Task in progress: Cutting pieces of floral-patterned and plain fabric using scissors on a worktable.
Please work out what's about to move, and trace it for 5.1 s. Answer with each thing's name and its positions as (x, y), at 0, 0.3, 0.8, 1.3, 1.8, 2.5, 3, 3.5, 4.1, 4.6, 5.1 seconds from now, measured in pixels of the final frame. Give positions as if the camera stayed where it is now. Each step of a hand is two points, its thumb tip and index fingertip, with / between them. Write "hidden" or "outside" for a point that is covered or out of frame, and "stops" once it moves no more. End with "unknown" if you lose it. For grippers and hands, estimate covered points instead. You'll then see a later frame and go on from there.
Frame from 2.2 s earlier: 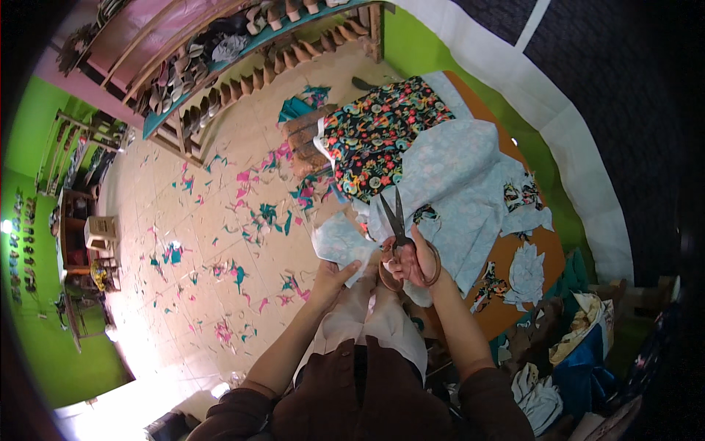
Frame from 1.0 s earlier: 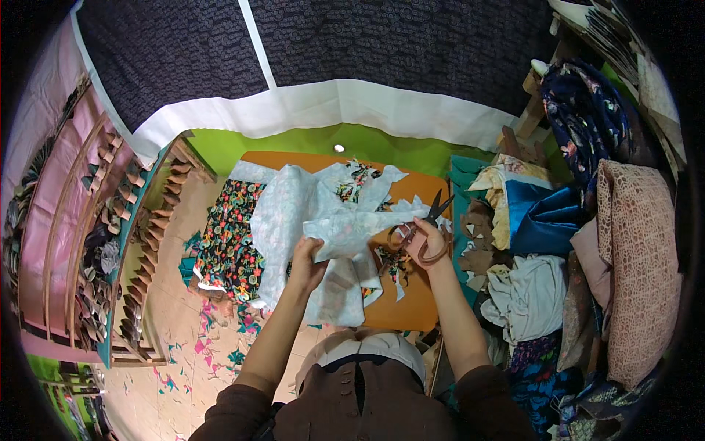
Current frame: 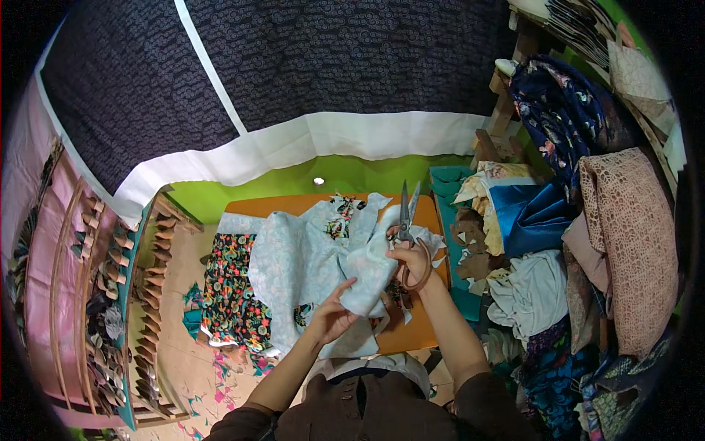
large metal scissors: (405, 236) (381, 241) (377, 242) (411, 248) (392, 266) (378, 214) (399, 235) (379, 235) (368, 272) (347, 292) (342, 290)
small pale blue fabric piece: (371, 268) (359, 267) (352, 278) (353, 276) (359, 267) (355, 258) (341, 252) (340, 265) (315, 228) (322, 233) (318, 241)
left hand: (344, 300)/(351, 281) (341, 288)/(361, 289) (351, 304)/(359, 302) (337, 274)/(349, 273) (342, 287)/(353, 290) (335, 268)/(344, 252) (306, 241)/(332, 241) (308, 256)/(332, 253) (299, 239)/(317, 235) (304, 245)/(329, 237) (323, 260)/(330, 255)
right hand: (389, 251)/(390, 235) (371, 267)/(363, 246) (368, 269)/(359, 248) (392, 244)/(392, 251) (374, 265)/(381, 260) (367, 238)/(364, 226) (378, 237)/(384, 240) (365, 260)/(368, 241) (372, 275)/(358, 269) (364, 294)/(334, 301) (362, 293)/(335, 302)

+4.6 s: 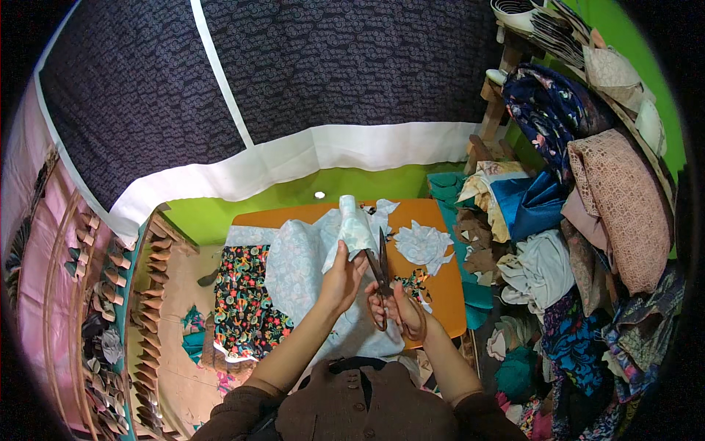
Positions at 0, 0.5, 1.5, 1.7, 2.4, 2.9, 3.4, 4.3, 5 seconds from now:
large metal scissors: (383, 282) (379, 280) (388, 284) (391, 284) (397, 285) (399, 295) (400, 298) (394, 296) (385, 297)
small pale blue fabric piece: (351, 230) (347, 238) (353, 244) (350, 243) (352, 248) (352, 248) (351, 250) (360, 257) (364, 266)
left hand: (337, 242)/(356, 235) (356, 255)/(358, 252) (365, 264)/(365, 258) (365, 262)/(365, 255) (364, 270)/(363, 258) (358, 279)/(361, 266) (360, 285)/(362, 272) (369, 275)/(363, 274) (364, 274)/(361, 279)
right hand: (402, 280)/(368, 295) (401, 279)/(370, 295) (412, 282)/(381, 298) (411, 283)/(383, 297) (423, 286)/(393, 300) (424, 295)/(397, 311) (423, 300)/(398, 314) (412, 301)/(392, 310) (399, 296)/(380, 312)

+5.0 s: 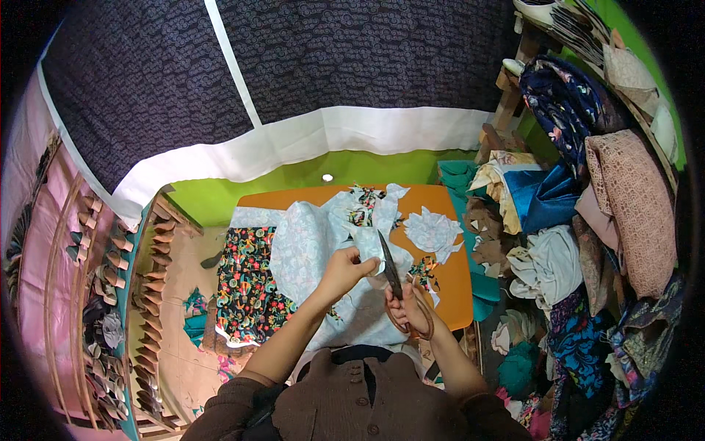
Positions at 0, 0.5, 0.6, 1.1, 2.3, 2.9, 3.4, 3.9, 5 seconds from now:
large metal scissors: (395, 284) (390, 288) (391, 289) (390, 293) (392, 291) (387, 301) (388, 298) (385, 294) (385, 292)
small pale blue fabric piece: (374, 251) (371, 256) (374, 258) (372, 262) (371, 264) (373, 270) stops
left hand: (374, 260)/(371, 265) (376, 271)/(360, 278) (376, 275)/(359, 281) (375, 283)/(355, 287) (372, 298)/(366, 284) (375, 279)/(373, 277) (375, 276)/(366, 286) (373, 277)/(360, 287) (369, 268)/(351, 278)
right hand: (410, 284)/(389, 299) (407, 284)/(384, 302) (407, 284)/(384, 302) (407, 287)/(383, 307) (403, 288)/(386, 305) (394, 304)/(379, 305) (397, 300)/(379, 303) (390, 296)/(379, 306) (392, 294)/(378, 308)

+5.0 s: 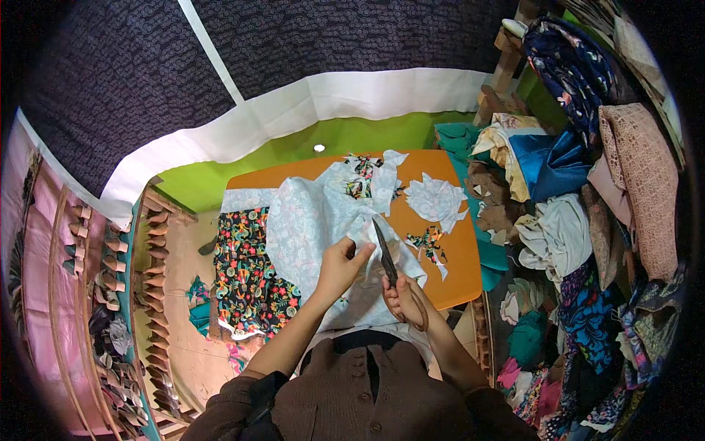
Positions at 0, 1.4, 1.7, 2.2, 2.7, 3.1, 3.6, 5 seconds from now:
left hand: (372, 246)/(354, 259) (376, 259)/(372, 261) (376, 261)/(369, 263) (370, 250)/(355, 261) (372, 253)/(353, 268) (373, 252)/(361, 266) (371, 246)/(360, 256) (368, 259)/(362, 262)

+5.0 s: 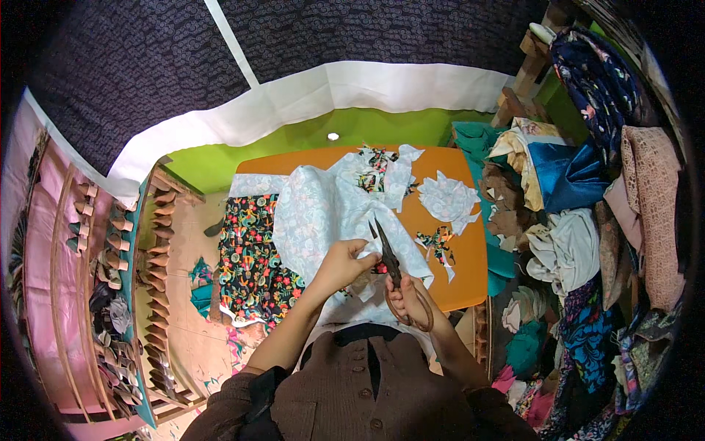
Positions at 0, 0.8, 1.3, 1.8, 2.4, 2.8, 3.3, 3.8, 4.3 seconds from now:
large metal scissors: (394, 272) (418, 257) (402, 255) (422, 233) (405, 265) (440, 232) (437, 180) (452, 170) (482, 150)
small pale blue fabric piece: (380, 248) (368, 248) (367, 266) (341, 257) (372, 258) (398, 242) (430, 215) (407, 165) (449, 129)
left hand: (377, 256)/(371, 258) (358, 234)/(358, 232) (361, 239)/(366, 241) (340, 230)/(344, 237) (358, 236)/(367, 236) (372, 230)/(379, 232) (436, 240)/(430, 245) (430, 169)/(428, 180) (459, 145)/(449, 146)
right hand: (408, 276)/(388, 288) (417, 253)/(405, 264) (385, 256)/(394, 254) (409, 230)/(409, 233) (392, 265)/(397, 262) (423, 237)/(429, 228) (427, 199)/(428, 190) (438, 177)/(439, 174) (477, 151)/(464, 157)

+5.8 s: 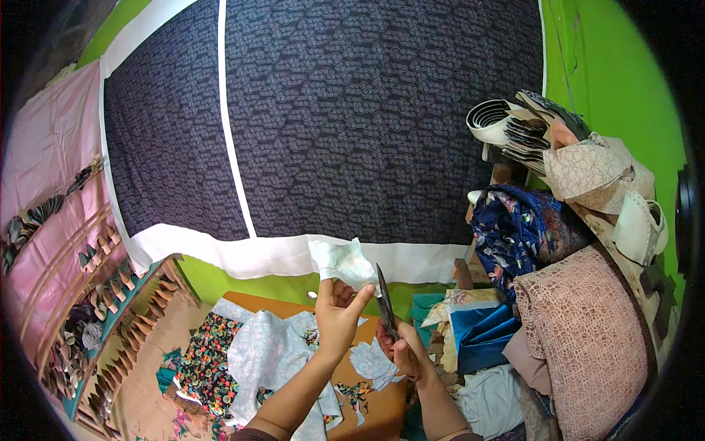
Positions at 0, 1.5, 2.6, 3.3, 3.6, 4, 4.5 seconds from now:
small pale blue fabric piece: (345, 262) (353, 271) (348, 271) (345, 278) (343, 281) stops
left hand: (370, 286)/(351, 267) (370, 300)/(344, 266) (368, 310)/(349, 273) (364, 301)/(345, 274) (363, 301)/(349, 293) (367, 306)/(350, 298) (361, 314)/(342, 281)
right hand: (403, 343)/(382, 334) (405, 346)/(376, 333) (403, 336)/(377, 332) (386, 344)/(378, 339) (389, 344)/(373, 340) (396, 343)/(373, 342) (392, 339)/(377, 344)

